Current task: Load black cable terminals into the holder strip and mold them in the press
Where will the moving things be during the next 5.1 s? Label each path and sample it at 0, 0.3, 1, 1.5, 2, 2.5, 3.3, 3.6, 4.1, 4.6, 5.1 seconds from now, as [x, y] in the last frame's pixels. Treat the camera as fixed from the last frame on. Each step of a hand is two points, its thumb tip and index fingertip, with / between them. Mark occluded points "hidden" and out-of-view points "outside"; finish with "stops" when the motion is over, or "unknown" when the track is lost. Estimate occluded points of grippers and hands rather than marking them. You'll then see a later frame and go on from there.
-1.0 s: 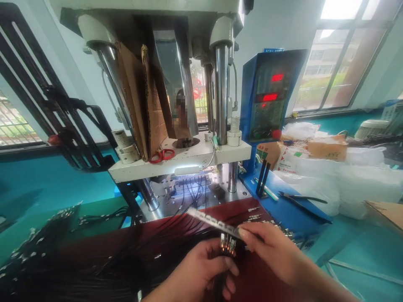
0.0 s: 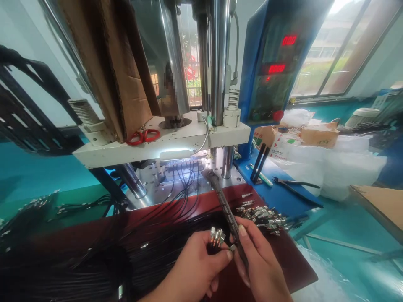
black cable bundle with metal terminals: [213, 254] [215, 259] [215, 258] [207, 248] [210, 249] [212, 253] [201, 246] [204, 244] [212, 250] [213, 250] [191, 240]
metal holder strip: [230, 220] [229, 221] [225, 219] [233, 220] [232, 224] [230, 223] [230, 222] [228, 223] [229, 226] [227, 228] [229, 224]
left hand: [237, 251]/[229, 253] [237, 257]/[234, 267] [234, 257]/[233, 263] [228, 248]/[227, 246] [232, 249]/[224, 245] [233, 254]/[231, 253] [221, 236]/[220, 236] [215, 233]/[217, 237] [233, 247]/[230, 250] [233, 247]/[226, 252] [204, 222]/[205, 227]
right hand: [242, 227]/[232, 220] [240, 229]/[231, 221] [235, 234]/[229, 225] [246, 232]/[239, 226] [244, 233]/[235, 228] [243, 236]/[233, 231] [241, 237]/[234, 230] [241, 235]/[234, 229] [241, 235]/[234, 231] [239, 240]/[231, 229] [242, 234]/[234, 230]

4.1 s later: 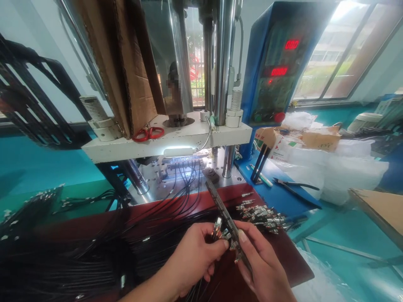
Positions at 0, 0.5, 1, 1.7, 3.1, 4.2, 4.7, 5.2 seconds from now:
black cable bundle with metal terminals: [212, 243] [212, 243] [192, 232] [203, 238] [203, 237] [196, 235] [193, 239] [195, 240]
metal holder strip: [228, 221] [226, 223] [229, 219] [227, 224] [225, 224] [222, 225] [222, 225] [220, 228]
left hand: [232, 241]/[228, 245] [232, 240]/[225, 246] [204, 216]/[205, 221] [222, 225]/[216, 238] [218, 226]/[212, 225] [210, 213]/[205, 224] [207, 214]/[202, 224] [209, 219]/[203, 226]
right hand: [240, 230]/[233, 226] [238, 234]/[230, 224] [240, 228]/[233, 226] [238, 231]/[231, 226] [237, 231]/[231, 225] [234, 232]/[228, 226] stops

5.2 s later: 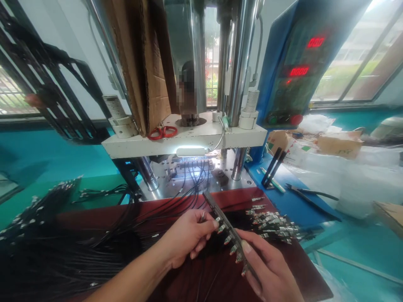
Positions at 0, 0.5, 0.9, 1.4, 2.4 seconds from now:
black cable bundle with metal terminals: [205, 242] [199, 238] [195, 243] [198, 243] [199, 236]
metal holder strip: [230, 232] [235, 227] [231, 231] [230, 234] [231, 221]
left hand: [220, 221]/[212, 228] [203, 213]/[204, 217] [213, 218]/[208, 222] [214, 222]/[210, 225] [201, 176]/[199, 178]
right hand: [244, 240]/[236, 231] [250, 241]/[239, 232] [246, 243]/[237, 234] [244, 244]/[237, 235] [237, 231]/[236, 232]

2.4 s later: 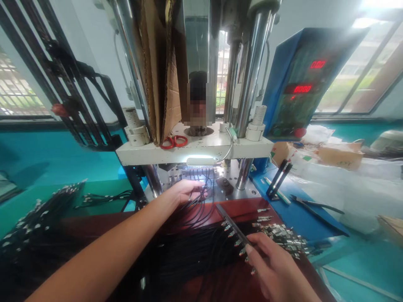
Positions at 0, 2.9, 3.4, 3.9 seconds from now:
black cable bundle with metal terminals: [211, 247] [210, 256] [210, 256] [215, 249]
metal holder strip: [240, 233] [248, 247] stops
black cable bundle with molded ends: [200, 196] [117, 200] [116, 196] [116, 196]
metal holder strip: [198, 173] [190, 200] [203, 204] hidden
left hand: [207, 185]/[205, 187] [121, 190]/[117, 198] [193, 207]/[197, 208] [217, 210]/[224, 215]
right hand: [246, 243]/[244, 244] [197, 208]/[197, 203] [286, 216]/[281, 216] unknown

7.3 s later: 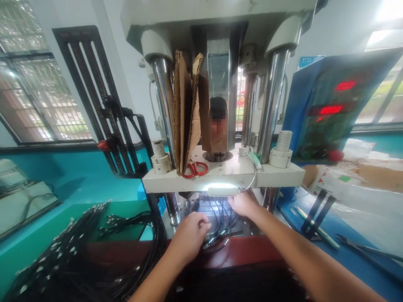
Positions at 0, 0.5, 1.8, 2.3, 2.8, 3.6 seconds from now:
black cable bundle with metal terminals: [220, 222] [216, 225] [216, 229] [214, 231] [217, 222] [224, 219]
metal holder strip: [215, 198] hidden [206, 201] [203, 201] [213, 200] [219, 197]
left hand: [208, 226]/[209, 228] [202, 227]/[206, 231] [198, 227]/[201, 232] [198, 227]/[201, 232] [195, 217]/[202, 207] [204, 201]/[209, 197]

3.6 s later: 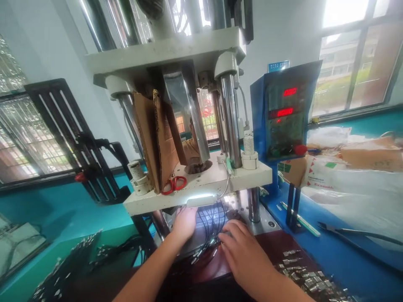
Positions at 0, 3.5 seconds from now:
left hand: [194, 213]/[199, 208] [217, 209]/[214, 203]
right hand: [227, 247]/[218, 243] [231, 239]/[222, 235]

